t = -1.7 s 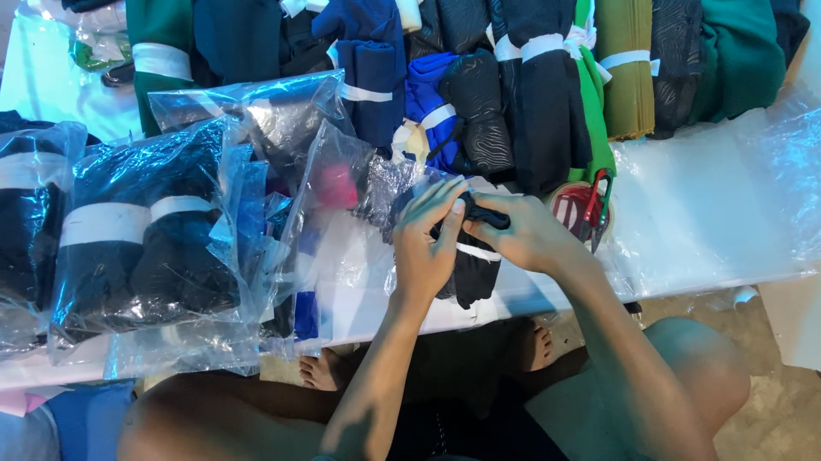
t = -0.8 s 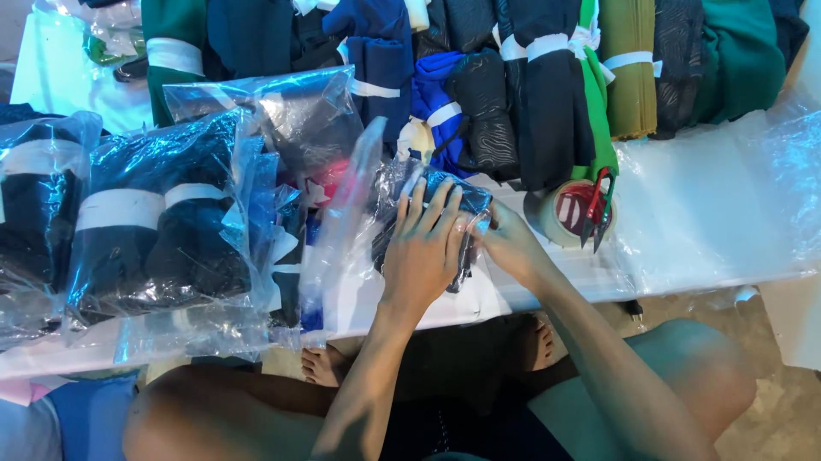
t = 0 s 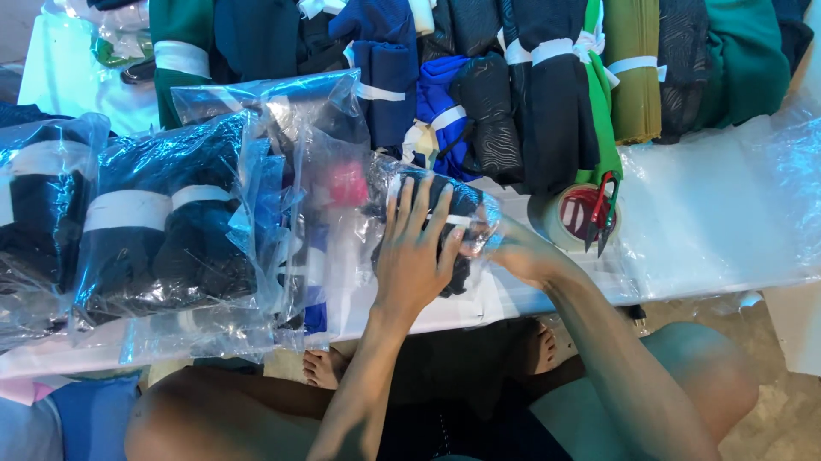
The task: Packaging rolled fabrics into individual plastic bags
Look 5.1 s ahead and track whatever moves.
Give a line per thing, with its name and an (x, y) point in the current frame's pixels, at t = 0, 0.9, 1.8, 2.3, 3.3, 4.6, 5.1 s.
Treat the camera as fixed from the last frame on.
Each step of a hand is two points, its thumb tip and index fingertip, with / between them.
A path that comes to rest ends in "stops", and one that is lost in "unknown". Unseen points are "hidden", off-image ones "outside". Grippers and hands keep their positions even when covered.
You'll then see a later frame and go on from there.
black fabric roll with white tie: (432, 230) (442, 226) (461, 225) (397, 231) (381, 246) (365, 260) (364, 261)
clear plastic bag: (387, 215) (414, 219) (455, 225) (451, 241) (445, 249) (444, 254) (440, 258)
left hand: (461, 227)/(453, 188) (446, 219)/(433, 179) (464, 234)/(430, 170) (507, 250)/(484, 205) (439, 218)/(413, 189) (434, 235)/(431, 212) (432, 231)/(431, 209)
right hand: (474, 248)/(465, 212) (483, 248)/(475, 212) (501, 251)/(521, 213) (564, 201)/(486, 205) (474, 218)/(444, 201) (531, 197)/(558, 174) (459, 266)/(451, 226)

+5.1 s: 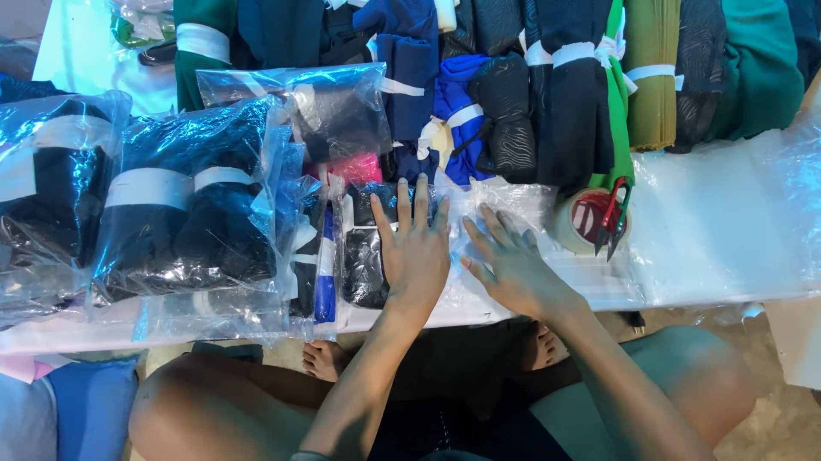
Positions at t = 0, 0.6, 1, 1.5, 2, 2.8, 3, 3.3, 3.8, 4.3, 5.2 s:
black patterned fabric roll: (507, 117) (507, 117) (507, 117) (507, 117) (506, 129) (496, 168) (506, 208) (527, 213) (533, 219) (568, 169) (521, 208)
clear plastic bag: (452, 250) (450, 249) (450, 249) (450, 247) (450, 247) (450, 247) (450, 247) (450, 247) (449, 242) (460, 238) (441, 230)
left hand: (444, 223)/(444, 202) (452, 222)/(446, 203) (485, 195)/(471, 166) (483, 198)/(489, 148) (484, 205)/(480, 151) (457, 214)/(488, 192) (465, 249)/(490, 220) (490, 260)/(493, 217) (503, 270)/(494, 255) (502, 212)/(517, 210) (484, 225)/(475, 192)
right hand: (469, 259)/(462, 220) (459, 262)/(462, 219) (497, 199)/(508, 161) (508, 196)/(528, 140) (500, 198)/(528, 156) (494, 208)/(503, 184) (504, 202)/(522, 187) (516, 214)/(539, 207) (512, 225)/(536, 212) (576, 172)/(589, 142) (508, 212)/(530, 182)

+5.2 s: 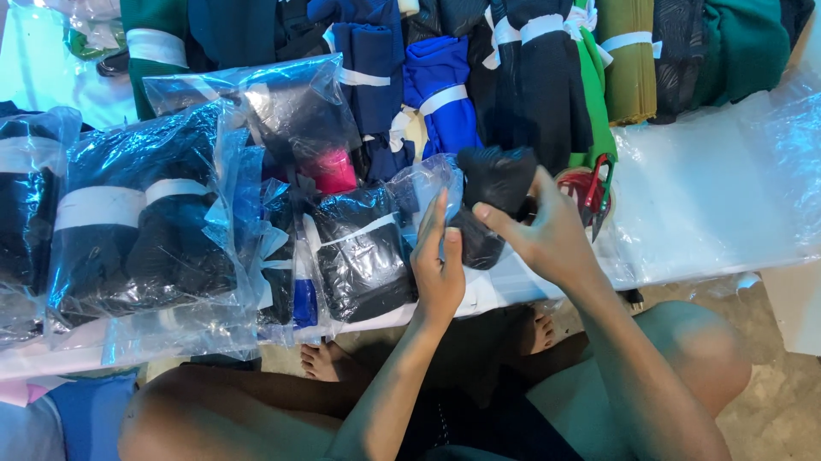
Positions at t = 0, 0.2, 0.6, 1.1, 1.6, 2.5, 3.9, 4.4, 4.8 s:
black patterned fabric roll: (490, 205) (486, 217) (487, 217) (487, 228) (483, 209) (444, 233) (420, 235) stops
clear plastic bag: (404, 236) (405, 237) (414, 238) (404, 238) (412, 235) (424, 250) stops
left hand: (456, 225)/(446, 190) (463, 227)/(450, 190) (480, 239)/(475, 203) (464, 228)/(429, 188) (485, 239)/(481, 203) (508, 252)/(506, 224) (514, 240)/(477, 194) (449, 202)/(441, 167) (446, 193)/(430, 168)
right hand: (480, 209)/(502, 175) (489, 207)/(501, 233) (484, 220)/(495, 238) (489, 230)/(495, 203) (471, 220)/(475, 180) (463, 215)/(469, 192) (496, 251)/(482, 223) (468, 241)/(454, 180) (463, 226)/(454, 191)

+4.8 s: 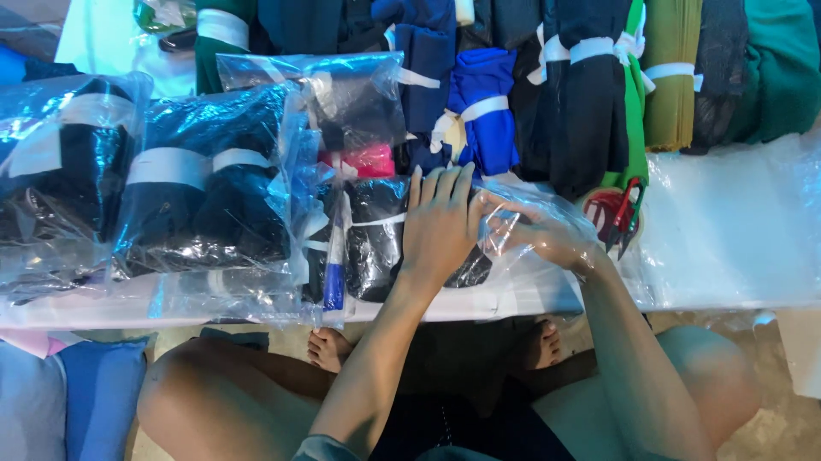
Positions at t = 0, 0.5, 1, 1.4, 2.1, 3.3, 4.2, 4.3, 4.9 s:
black fabric roll with white tie: (377, 239) (377, 239) (377, 239) (377, 239) (374, 246) (472, 263) (463, 274) (463, 269) (469, 269)
black patterned fabric roll: (452, 234) (449, 233) (451, 234) (445, 232) (454, 228) (482, 201) (477, 215) (474, 210) (472, 208)
clear plastic bag: (462, 239) (460, 236) (455, 238) (455, 236) (461, 227) (489, 179) (477, 194) stops
left hand: (485, 191)/(471, 165) (470, 195)/(468, 171) (466, 193)/(470, 177) (466, 188)/(466, 179) (440, 169)/(437, 166) (452, 169)/(427, 151) (446, 176)/(441, 171) (439, 172)/(430, 169) (419, 176)/(433, 156)
right hand: (495, 225)/(488, 191) (561, 196)/(543, 192) (524, 210)/(524, 179) (483, 253)/(473, 244) (495, 250)/(510, 288) (535, 169)/(529, 167) (525, 155)/(522, 153) (515, 169)/(519, 154) (522, 174)/(514, 161)

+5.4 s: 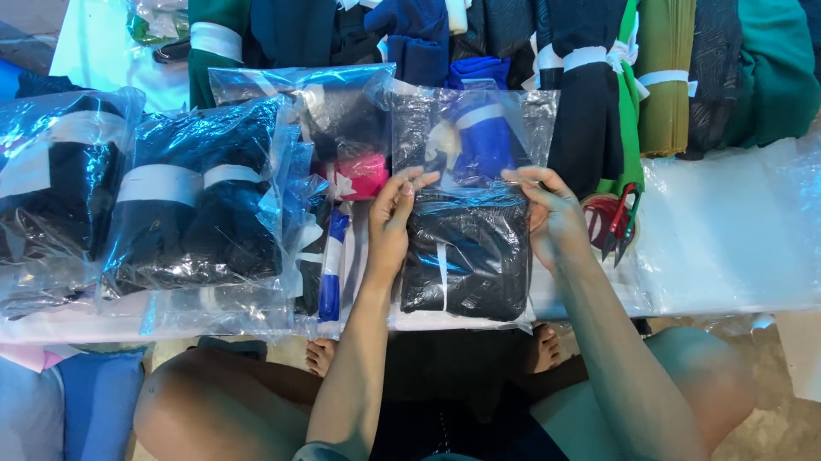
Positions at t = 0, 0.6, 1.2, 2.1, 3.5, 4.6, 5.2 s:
black fabric roll with white tie: (463, 278) (461, 282) (467, 279) (465, 275) (455, 247) stops
black patterned fabric roll: (467, 216) (462, 226) (466, 223) (467, 220) (462, 192) stops
clear plastic bag: (468, 206) (466, 251) (469, 245) (468, 245) (461, 213) stops
left hand: (412, 187)/(424, 180) (401, 205)/(398, 212) (372, 187)/(415, 173) (414, 218)/(409, 226) (409, 213)/(402, 213) stops
right hand: (526, 185)/(522, 168) (520, 193)/(524, 206) (528, 187)/(539, 210) (516, 215)/(542, 203) (498, 240)/(461, 235) (488, 256)/(454, 264) (499, 253)/(458, 260)

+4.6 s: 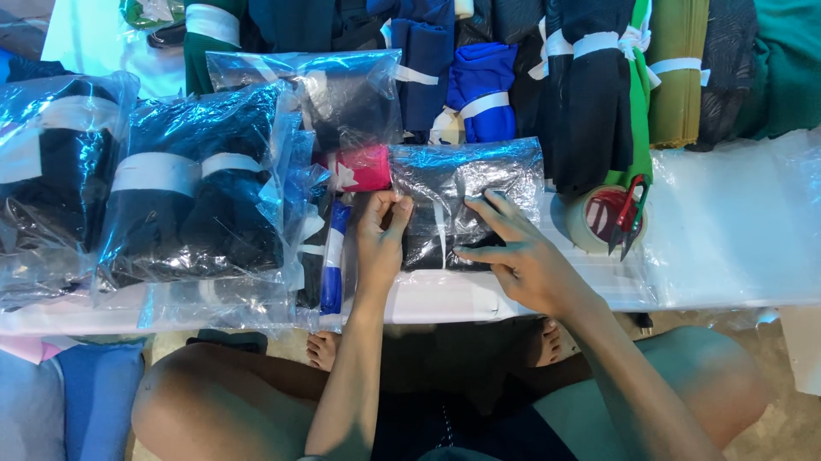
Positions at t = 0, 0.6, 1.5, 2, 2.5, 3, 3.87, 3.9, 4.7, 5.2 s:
black fabric roll with white tie: (458, 241) (459, 242) (461, 239) (462, 241) (466, 234) (464, 247) (450, 224) (448, 228) (435, 223) (420, 224)
black patterned fabric roll: (466, 184) (466, 185) (461, 181) (459, 184) (469, 190) (471, 203) (473, 192) (469, 198) (403, 213) (395, 215)
clear plastic bag: (464, 206) (464, 207) (461, 203) (459, 205) (467, 203) (470, 218) (466, 196) (461, 201) (411, 216) (400, 216)
left hand: (411, 204)/(407, 204) (411, 203)/(407, 204) (421, 199)/(397, 187) (445, 209)/(401, 201) (458, 241)/(437, 205) (428, 254)/(417, 227) (436, 214)/(422, 178) (431, 212)/(419, 178) (392, 221)/(395, 201) (375, 222)/(381, 204)
right hand: (492, 251)/(458, 258) (504, 247)/(462, 254) (507, 204)/(528, 192) (504, 199)/(512, 192) (501, 223)/(508, 171) (510, 246)/(500, 199) (459, 253)/(500, 195) (454, 262)/(501, 196) (452, 237)/(454, 207) (437, 247)/(444, 205)

